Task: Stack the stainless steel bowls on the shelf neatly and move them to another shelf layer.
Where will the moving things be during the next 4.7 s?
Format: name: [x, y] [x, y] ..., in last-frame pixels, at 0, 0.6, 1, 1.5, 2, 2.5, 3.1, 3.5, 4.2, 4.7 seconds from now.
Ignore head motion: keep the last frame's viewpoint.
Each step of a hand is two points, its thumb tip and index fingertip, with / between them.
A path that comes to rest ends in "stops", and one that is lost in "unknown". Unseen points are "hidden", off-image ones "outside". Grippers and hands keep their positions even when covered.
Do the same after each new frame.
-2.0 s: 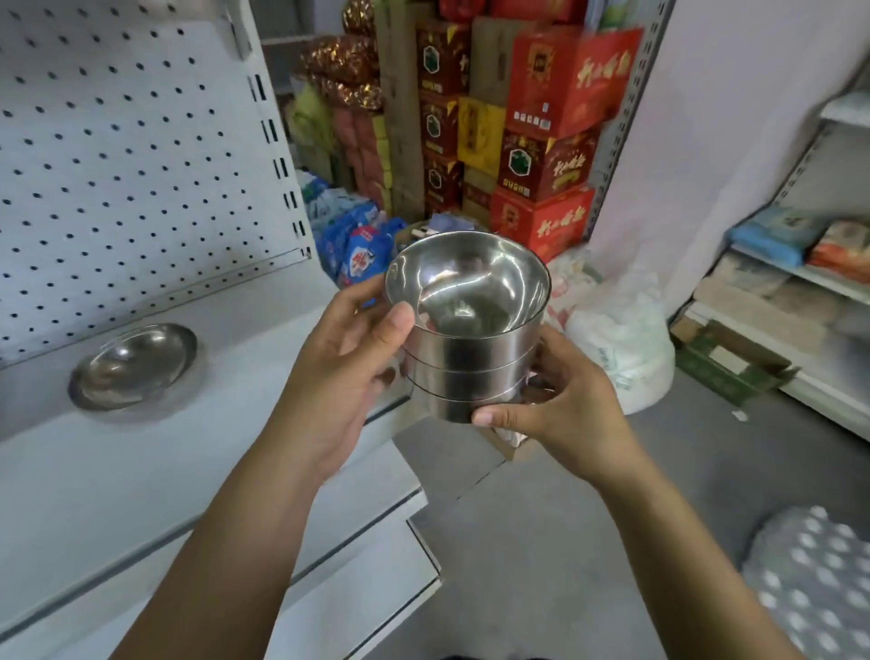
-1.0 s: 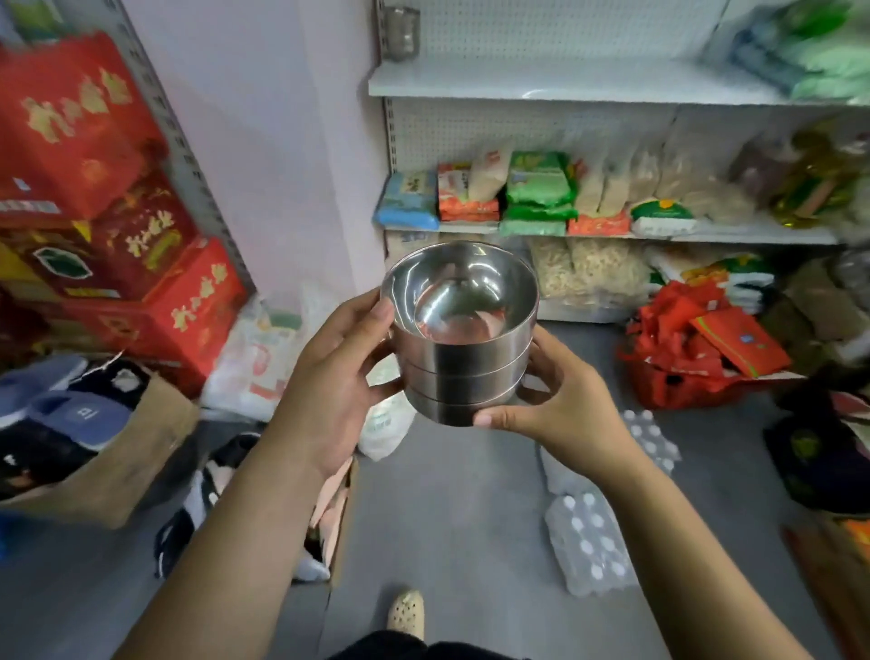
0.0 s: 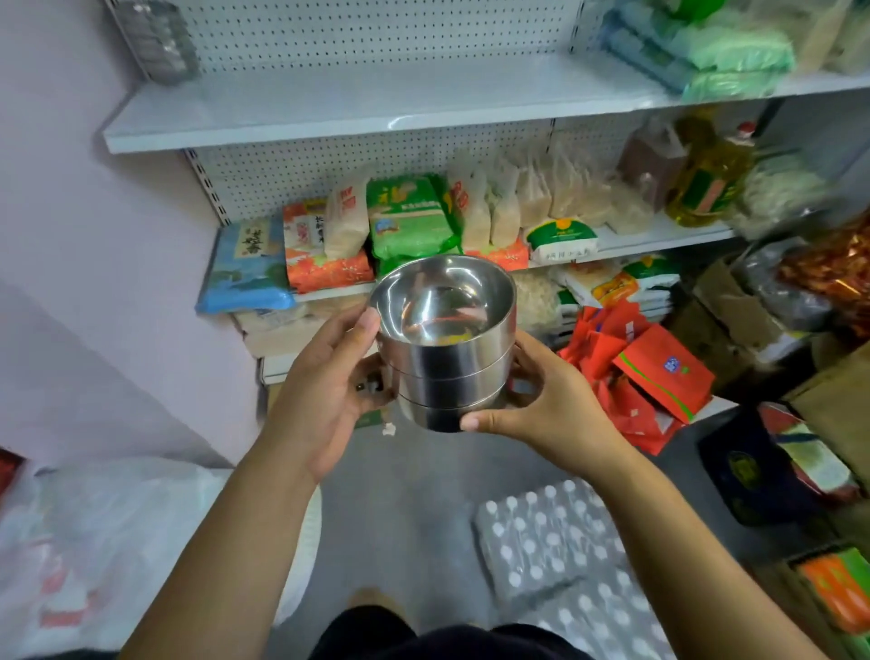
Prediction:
stack of three deep steel bowls: [444, 343] [408, 171] [403, 79] [423, 41] [428, 32] [421, 23] [420, 22] [420, 22] hidden hidden
left hand: [378, 319]/[394, 312] [365, 135]/[374, 142] [365, 43]/[375, 53] [393, 13]/[404, 20] [405, 4]/[410, 17] [398, 1]/[402, 9] [397, 39]/[390, 27] [366, 101]/[347, 85] [233, 323]/[182, 338] [252, 513]/[213, 591]
right hand: [462, 426]/[481, 336] [412, 224]/[435, 186] [399, 132]/[428, 96] [422, 78]/[438, 55] [431, 69]/[440, 48] [421, 57]/[434, 42] [428, 56]/[440, 44] [395, 101]/[393, 77] [251, 278]/[209, 268] [197, 465]/[126, 506]

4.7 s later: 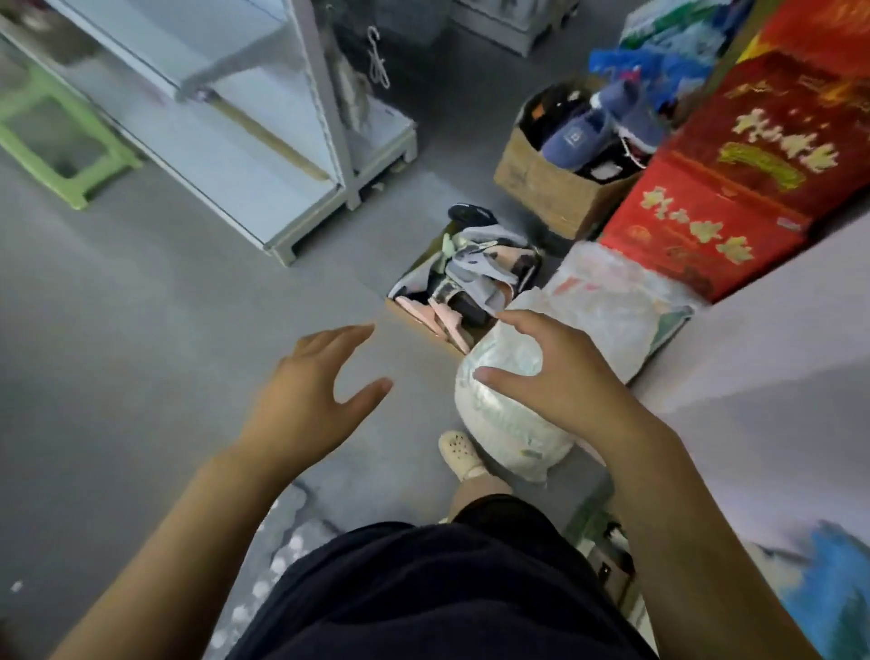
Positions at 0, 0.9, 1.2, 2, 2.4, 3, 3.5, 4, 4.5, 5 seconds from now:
left hand: [389, 378]/[371, 324] [194, 259]/[140, 245] outside outside outside outside outside outside outside outside
right hand: [477, 368]/[494, 308] [248, 216]/[230, 182] [79, 165]/[65, 130] outside outside outside outside outside outside outside

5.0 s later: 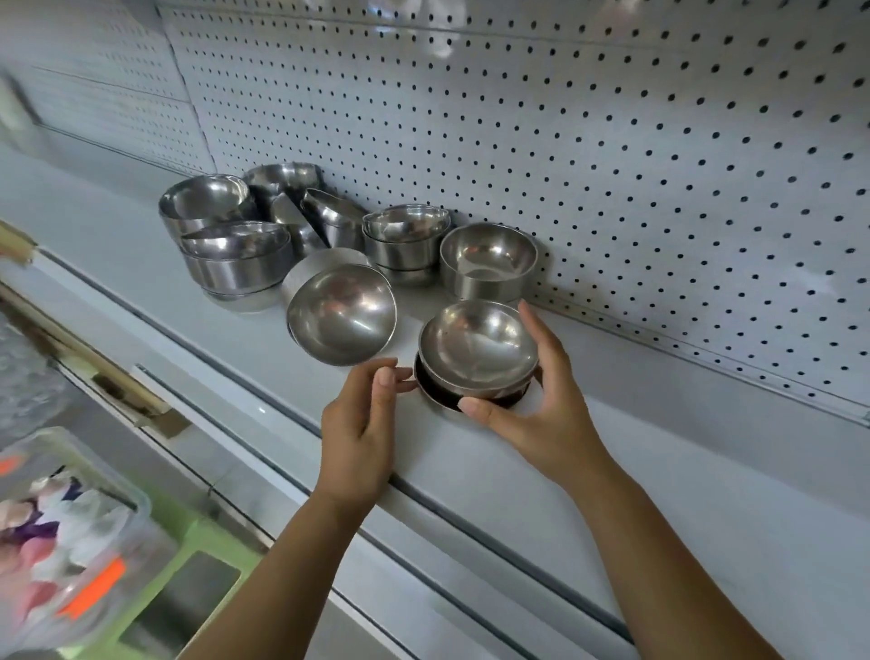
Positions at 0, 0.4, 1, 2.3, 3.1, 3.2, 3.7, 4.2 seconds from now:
shallow steel bowl: [477, 351] [474, 359] [477, 363] [487, 395] [482, 383] [483, 382] [472, 381] [454, 371]
shallow steel bowl: [462, 399] [469, 406] [477, 413] [488, 417] [478, 400] [479, 397] [463, 387] [436, 372]
shallow steel bowl: [343, 314] [343, 314] [373, 312] [490, 350] [486, 338] [486, 337] [480, 331] [466, 325]
shallow steel bowl: [406, 223] [406, 223] [406, 223] [406, 223] [406, 223] [406, 223] [414, 221] [414, 191]
left hand: [385, 369]/[402, 365] [328, 348]/[283, 346] [337, 327]/[314, 319] [431, 325]/[432, 353] [414, 302]/[414, 307] [405, 268]/[400, 270] [410, 232]/[402, 222] [418, 215]/[409, 223]
right hand: [462, 404]/[521, 303] [456, 424]/[512, 318] [462, 425]/[514, 333] [486, 404]/[538, 310] [468, 387]/[534, 308] [469, 390]/[530, 310] [442, 392]/[530, 309] [417, 375]/[527, 315]

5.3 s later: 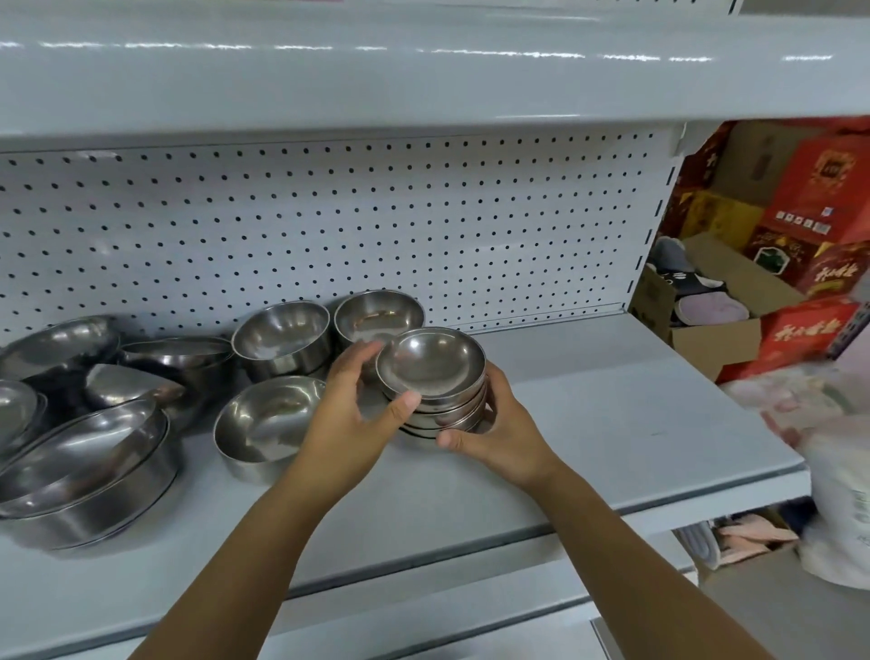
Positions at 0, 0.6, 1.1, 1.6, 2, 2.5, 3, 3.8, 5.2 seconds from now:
shallow steel bowl: [432, 422] [436, 429] [396, 465] [397, 466] [399, 467] [399, 463] [395, 474] [395, 471] outside
shallow steel bowl: [431, 435] [435, 443] [396, 481] [397, 482] [400, 483] [400, 479] [396, 489] [396, 487] outside
shallow steel bowl: [432, 410] [437, 416] [395, 452] [395, 453] [397, 454] [398, 449] [393, 460] [395, 458] outside
shallow steel bowl: [431, 366] [432, 370] [385, 402] [384, 403] [393, 425] [395, 436] [390, 446] [393, 442] outside
shallow steel bowl: [79, 459] [79, 459] [102, 435] [148, 382] [365, 370] [381, 389] [384, 386] [391, 382] outside
left hand: [421, 396]/[389, 342] [332, 380]/[313, 357] [141, 443]/[91, 435] [178, 405]/[176, 417] [355, 414]/[353, 410] [374, 437]/[376, 430] [369, 456]/[358, 413] [363, 446]/[348, 398] outside
right hand: [434, 441]/[463, 360] [432, 455]/[462, 366] [389, 501]/[416, 390] [390, 502]/[416, 392] [393, 499]/[415, 396] [389, 490]/[418, 391] [398, 471]/[421, 397] [385, 505]/[416, 400] outside

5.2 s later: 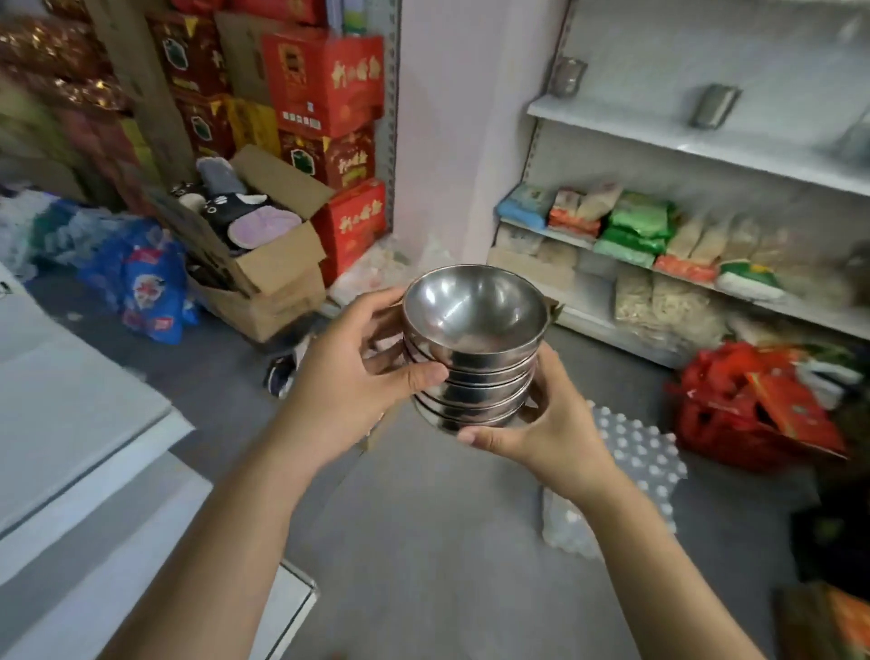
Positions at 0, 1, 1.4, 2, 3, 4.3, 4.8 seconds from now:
shallow steel bowl: [470, 411] [569, 196] [608, 171] [625, 146] [605, 97] [600, 92] [601, 90]
shallow steel bowl: [469, 425] [566, 202] [605, 177] [623, 150] [604, 100] stops
shallow steel bowl: [472, 396] [574, 188] [612, 165] [627, 141] [606, 94] [601, 88] [603, 86]
shallow steel bowl: [473, 380] [578, 174] [617, 152] [632, 130] [609, 86] [604, 82] [605, 80]
shallow steel bowl: [476, 317] [592, 144] [628, 128] [639, 111] [614, 72] stops
left hand: [443, 375]/[416, 293] [565, 171]/[564, 154] [605, 148]/[603, 134] [621, 130]/[613, 121] [597, 83]/[595, 76] [572, 104]/[563, 111] [570, 105]/[562, 110]
right hand: [458, 437]/[503, 335] [557, 219]/[599, 190] [596, 191]/[630, 164] [617, 158]/[640, 142] [598, 109]/[613, 93] [592, 99]/[608, 88] [590, 94]/[613, 86]

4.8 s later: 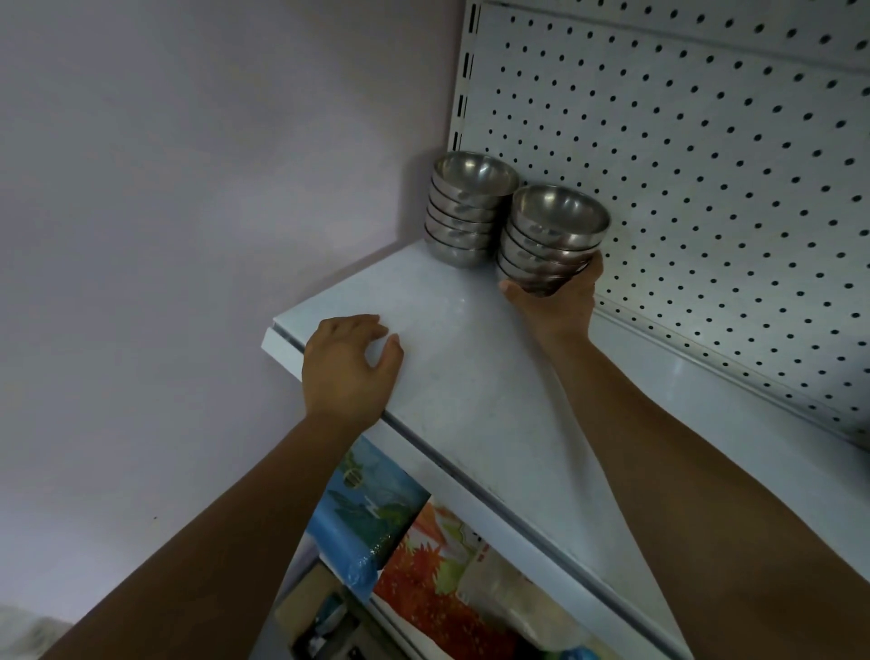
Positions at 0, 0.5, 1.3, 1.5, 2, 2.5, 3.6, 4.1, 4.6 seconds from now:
left hand: [391, 335]/[384, 331] [404, 341]/[389, 331] outside unknown
right hand: [497, 282]/[592, 250] [485, 336]/[558, 295] outside unknown

